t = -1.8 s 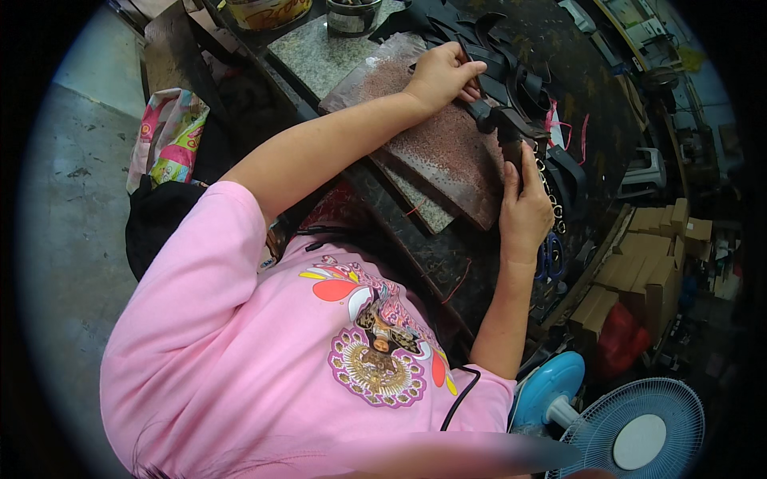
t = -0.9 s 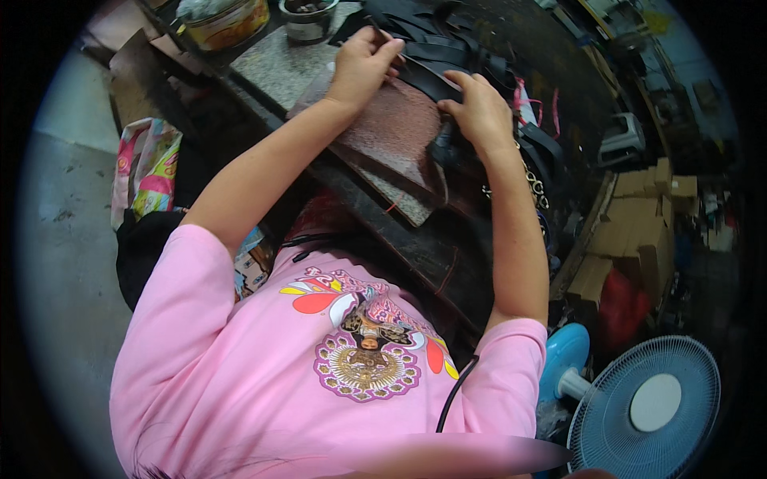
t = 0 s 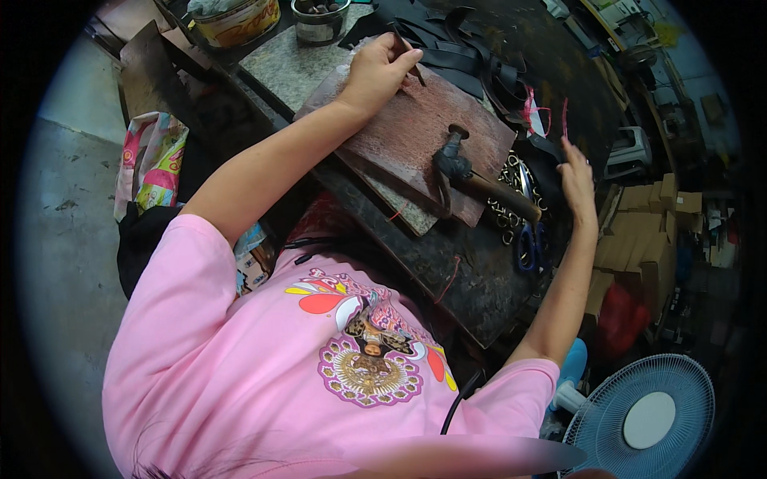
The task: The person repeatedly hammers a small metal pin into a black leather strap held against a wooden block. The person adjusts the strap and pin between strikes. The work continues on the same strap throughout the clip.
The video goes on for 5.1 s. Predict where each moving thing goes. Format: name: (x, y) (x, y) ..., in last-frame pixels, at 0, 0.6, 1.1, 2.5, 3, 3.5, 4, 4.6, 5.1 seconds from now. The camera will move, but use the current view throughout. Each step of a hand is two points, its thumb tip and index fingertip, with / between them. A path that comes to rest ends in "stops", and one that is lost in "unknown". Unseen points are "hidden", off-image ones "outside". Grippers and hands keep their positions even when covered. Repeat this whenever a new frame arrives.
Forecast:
claw hammer with wooden handle: (477, 182) (477, 182) (477, 182) (473, 187) (508, 128) (490, 129) stops
thin metal punch pin: (409, 56) (410, 56) (401, 60) (404, 66) (421, 52) (426, 52) (414, 62) (429, 64) (424, 63)
black leather strap: (451, 60) (453, 72) (444, 67) (447, 110) (434, 105) stops
left hand: (419, 53)/(413, 55) (420, 52)/(413, 54) (410, 62)/(403, 61) (414, 69)/(410, 71) (433, 54)/(427, 55) (434, 62)/(430, 60) (425, 64)/(422, 62) (434, 70)/(429, 66) (433, 67)/(428, 65)
right hand: (558, 159)/(561, 134) (474, 89)/(477, 79) (477, 62)/(485, 62) (483, 192)/(496, 167) (510, 153)/(516, 139) (493, 150)/(500, 133) stops

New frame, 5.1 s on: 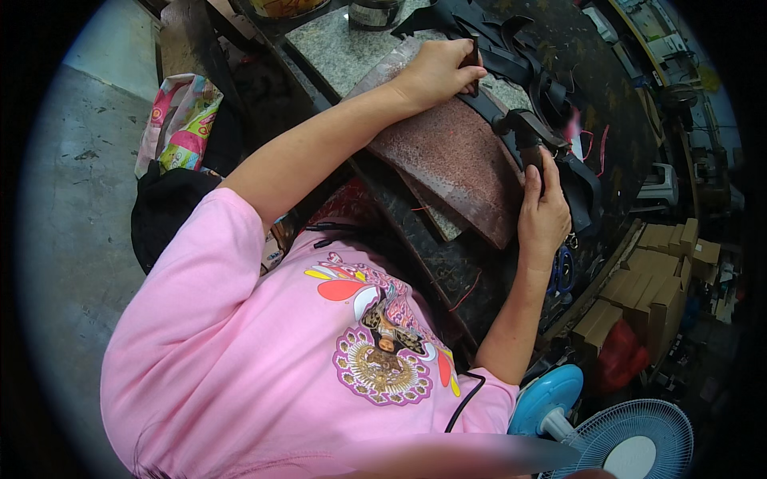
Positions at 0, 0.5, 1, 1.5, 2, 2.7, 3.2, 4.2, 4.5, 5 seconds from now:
claw hammer with wooden handle: (527, 144) (653, 130) (689, 199) (532, 150) (534, 148) (548, 175) (549, 177) (546, 176) (555, 178) (564, 180)
thin metal punch pin: (476, 66) (505, 71) (509, 77) (475, 65) (486, 54) (526, 110) (514, 105) (527, 107) (538, 117) (489, 59)
black leather strap: (488, 110) (488, 110) (488, 110) (488, 110) (492, 113) (509, 138) (512, 141) (512, 141) (513, 146) (501, 124)
left hand: (484, 71)/(479, 68) (501, 89)/(495, 75) (503, 93)/(501, 80) (485, 67)/(481, 65) (491, 70)/(481, 63) (535, 119)/(530, 116) (522, 113)/(515, 108) (531, 124)/(524, 111) (536, 132)/(531, 118) (503, 64)/(494, 57)
right hand: (532, 167)/(543, 150) (641, 166)/(661, 143) (669, 151)/(690, 134) (534, 177)/(552, 157) (531, 170)/(546, 153) (544, 199)/(562, 183) (541, 200)/(561, 184) (543, 199)/(561, 184) (555, 203)/(570, 188) (549, 188)/(548, 185)

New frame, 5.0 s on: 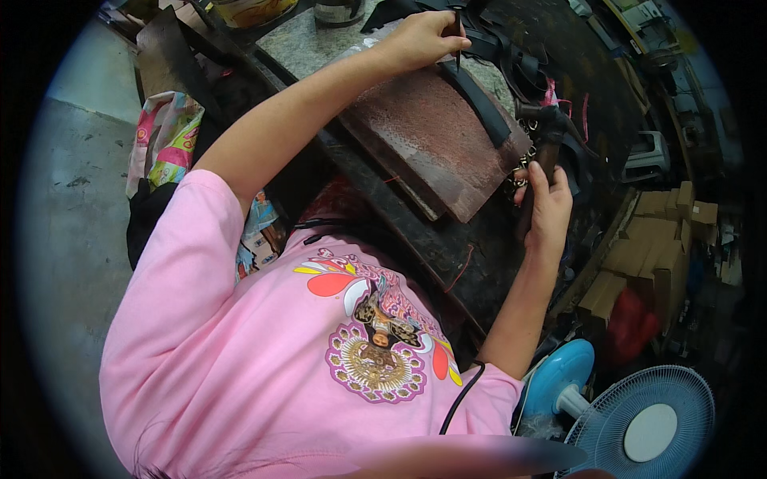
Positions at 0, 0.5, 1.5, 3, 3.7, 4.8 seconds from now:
claw hammer with wooden handle: (548, 150) (517, 111) (523, 140) (516, 139) (516, 139) (667, 144)
thin metal punch pin: (458, 40) (434, 54) (421, 91) (472, 74) (470, 74) (504, 82)
black leather strap: (477, 102) (456, 98) (454, 97) (472, 107) stops
left hand: (472, 43)/(462, 37) (447, 55)/(442, 52) (428, 90)/(428, 88) (483, 82)/(474, 76) (481, 80)/(473, 73) (503, 99)/(496, 84)
right hand: (532, 158)/(532, 157) (504, 121)/(505, 120) (522, 162)/(538, 152) (513, 165)/(528, 154) (513, 164)/(528, 154) (640, 180)/(655, 161)

